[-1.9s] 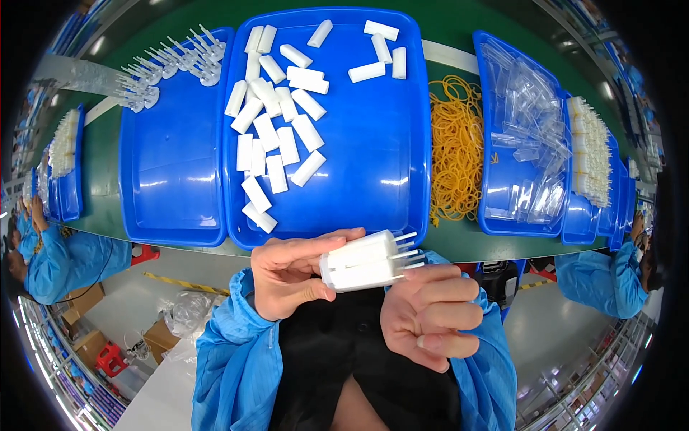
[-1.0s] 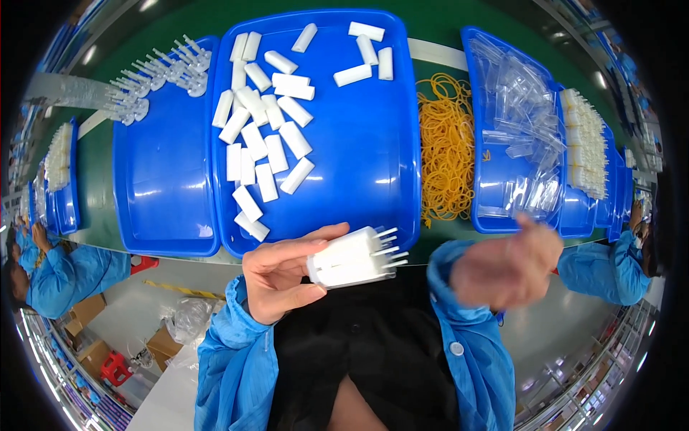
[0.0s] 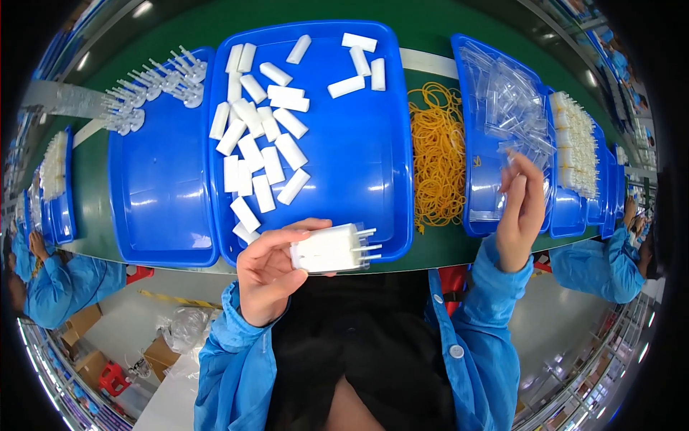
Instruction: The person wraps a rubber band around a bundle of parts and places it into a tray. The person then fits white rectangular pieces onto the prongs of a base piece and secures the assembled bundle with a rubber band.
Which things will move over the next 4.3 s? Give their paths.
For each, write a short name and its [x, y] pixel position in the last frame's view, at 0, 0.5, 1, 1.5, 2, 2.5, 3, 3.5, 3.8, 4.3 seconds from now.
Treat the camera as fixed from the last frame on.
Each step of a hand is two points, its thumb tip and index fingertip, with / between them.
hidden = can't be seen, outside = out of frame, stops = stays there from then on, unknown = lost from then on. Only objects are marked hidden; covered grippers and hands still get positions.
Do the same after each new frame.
bundle of white pieces on a pronged base: [327, 249] [309, 251] [308, 248] [303, 250] [291, 253] [288, 248] [290, 243] [291, 241] [311, 248] [328, 252]
clear plastic sleeve: [510, 162] [368, 247] [363, 250] [351, 249] [332, 255] [331, 253] [332, 248] [334, 248] [355, 246] [365, 257]
left hand: [305, 279]/[304, 230] [302, 284]/[291, 251] [300, 286]/[285, 248] [305, 278]/[294, 247] [314, 278]/[309, 265] [314, 274]/[309, 265] [316, 267]/[311, 259] [319, 266]/[313, 255] [294, 278]/[290, 243] [314, 284]/[305, 239]
right hand: [516, 177]/[511, 158] [399, 237]/[379, 230] [391, 243]/[378, 234] [366, 242]/[356, 238] [354, 255]/[345, 249] [353, 255]/[346, 247] [358, 247]/[347, 241] [355, 250]/[346, 241] [382, 237]/[373, 230] [383, 252]/[375, 242]

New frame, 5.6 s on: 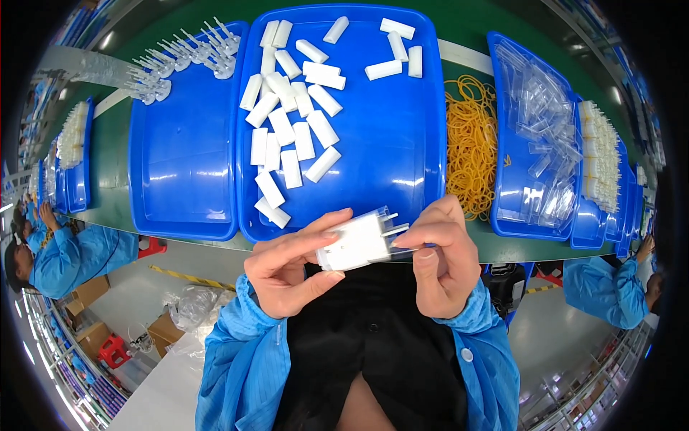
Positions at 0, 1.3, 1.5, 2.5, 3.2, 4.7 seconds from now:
bundle of white pieces on a pronged base: [353, 242] [347, 239] [347, 239] [358, 247] [347, 223] [331, 237]
clear plastic sleeve: [396, 246] [400, 236] [400, 243] [373, 254] hidden hidden
left hand: [338, 275]/[337, 233] [332, 274]/[327, 226] [333, 276]/[327, 230] [342, 279]/[343, 233] [328, 252]/[320, 198] [314, 271]/[305, 239]
right hand: [411, 246]/[403, 239] [412, 250]/[414, 224] [422, 248]/[420, 220] [389, 267]/[396, 240] [489, 182]/[501, 170] [430, 219]/[415, 214]

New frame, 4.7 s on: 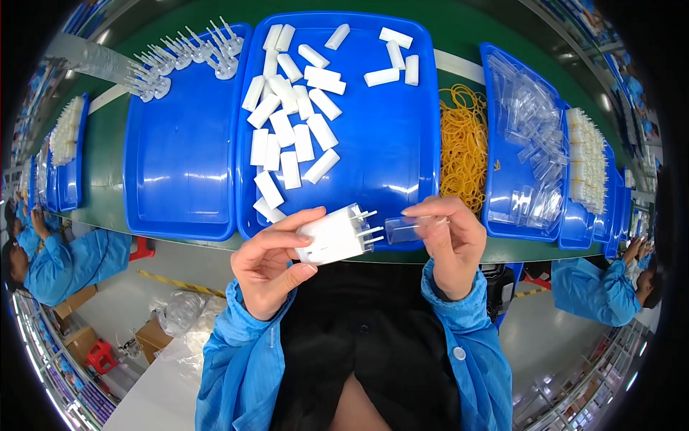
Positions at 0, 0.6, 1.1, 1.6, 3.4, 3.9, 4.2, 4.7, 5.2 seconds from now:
bundle of white pieces on a pronged base: [332, 236] [336, 234] [338, 228] [338, 227] [324, 228] [349, 236] [354, 237] [346, 239] [354, 242]
clear plastic sleeve: [409, 228] [406, 228] [397, 220] [378, 227] [359, 233] [378, 241] [384, 241] [376, 240] [377, 247]
left hand: [314, 270]/[306, 237] [320, 264]/[313, 237] [324, 258]/[317, 231] [329, 262]/[322, 237] [336, 252]/[341, 241] [326, 260]/[330, 223] [335, 268]/[335, 224] [331, 269]/[326, 225] [337, 269]/[332, 225]
right hand: [427, 218]/[412, 214] [429, 209]/[413, 206] [419, 215]/[408, 205] [407, 218]/[397, 211] [385, 229]/[379, 221] [395, 237]/[393, 228] [398, 235]/[396, 224] [406, 245]/[408, 224] [391, 256]/[401, 232]

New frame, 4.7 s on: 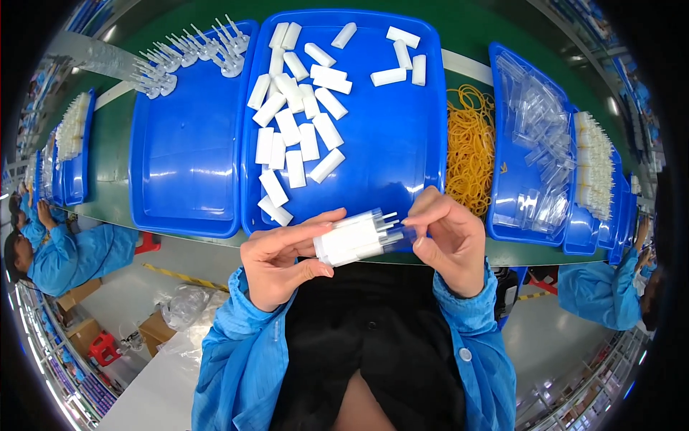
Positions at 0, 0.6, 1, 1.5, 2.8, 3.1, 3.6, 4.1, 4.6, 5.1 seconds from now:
bundle of white pieces on a pronged base: [349, 239] [356, 242] [358, 247] [356, 243] [337, 263] [333, 269] [313, 269] [307, 254] [342, 241] [343, 237]
clear plastic sleeve: [379, 241] [380, 247] [368, 259] [365, 255] hidden hidden hidden hidden hidden hidden
left hand: [333, 268]/[329, 225] [339, 268]/[335, 224] [339, 273]/[336, 230] [340, 273]/[336, 231] [362, 317]/[357, 268] [363, 317]/[361, 270] [356, 292]/[343, 271] [352, 292]/[335, 274] [379, 282]/[365, 264] [382, 274]/[367, 260]
right hand: [409, 247]/[411, 226] [393, 258]/[404, 233] [388, 275]/[402, 251] [388, 271]/[403, 233] [465, 196]/[472, 192] [465, 193]/[473, 192] [488, 189]/[494, 179] [501, 177]/[512, 179] [497, 159]/[504, 166] [503, 159]/[512, 167]

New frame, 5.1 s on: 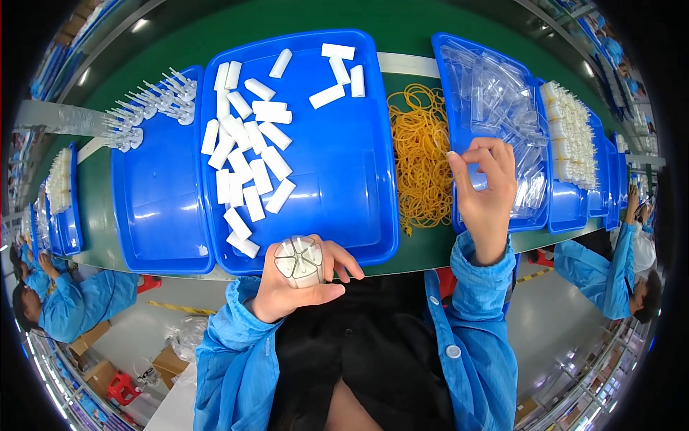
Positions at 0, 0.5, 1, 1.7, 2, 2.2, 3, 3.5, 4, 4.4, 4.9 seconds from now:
bundle of white pieces on a pronged base: [299, 262] [301, 263] [303, 256] [297, 256] [309, 263] [317, 260] [337, 285] [350, 290] [355, 290] [338, 283] [339, 282]
yellow rubber band: hidden [448, 188] [406, 223] [349, 271] [378, 240] [350, 265] [424, 327] [417, 329] [424, 333] [405, 261] [324, 285]
left hand: [341, 292]/[325, 280] [342, 293]/[327, 279] [351, 284]/[338, 269] [342, 279]/[325, 263] [341, 284]/[325, 274] [339, 281]/[332, 266] [354, 328]/[351, 307] [364, 330]/[368, 306] [366, 330]/[367, 307] [358, 313]/[352, 295] [357, 302]/[358, 275]
right hand: [458, 154]/[469, 161] [459, 158]/[461, 171] [413, 214]/[411, 198] [366, 261]/[361, 244] [375, 247]/[392, 228] [349, 295]/[335, 228] [407, 379]/[419, 348] [397, 385]/[406, 355] [412, 385]/[412, 360] [381, 272]/[384, 231] [345, 305]/[320, 276]

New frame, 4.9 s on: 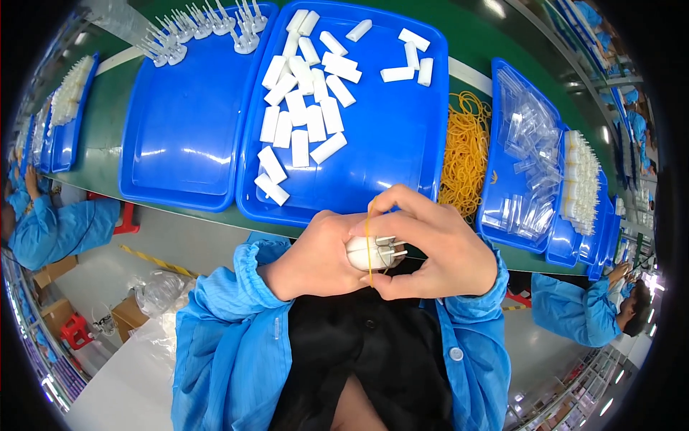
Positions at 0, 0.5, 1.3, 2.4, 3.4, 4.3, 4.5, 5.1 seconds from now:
bundle of white pieces on a pronged base: [370, 251] [288, 187] [348, 214] [367, 222] [314, 197] [372, 237] [340, 206] [361, 226]
yellow rubber band: [369, 246] [353, 271] [384, 216] [350, 224] [371, 204] [350, 238] [335, 230] [354, 250]
left hand: [384, 275]/[392, 247] [333, 227]/[319, 199] [374, 239]/[365, 212] [382, 243]/[382, 200] [356, 231]/[349, 202] [375, 246]/[374, 207] [367, 236]/[353, 177] [370, 272]/[381, 242]
right hand: [381, 273]/[373, 233] [399, 324]/[423, 312] [358, 257]/[379, 170] [360, 247]/[360, 191] [378, 202]/[392, 156] [364, 253]/[362, 210] [360, 249]/[374, 176] [475, 270]/[455, 235]

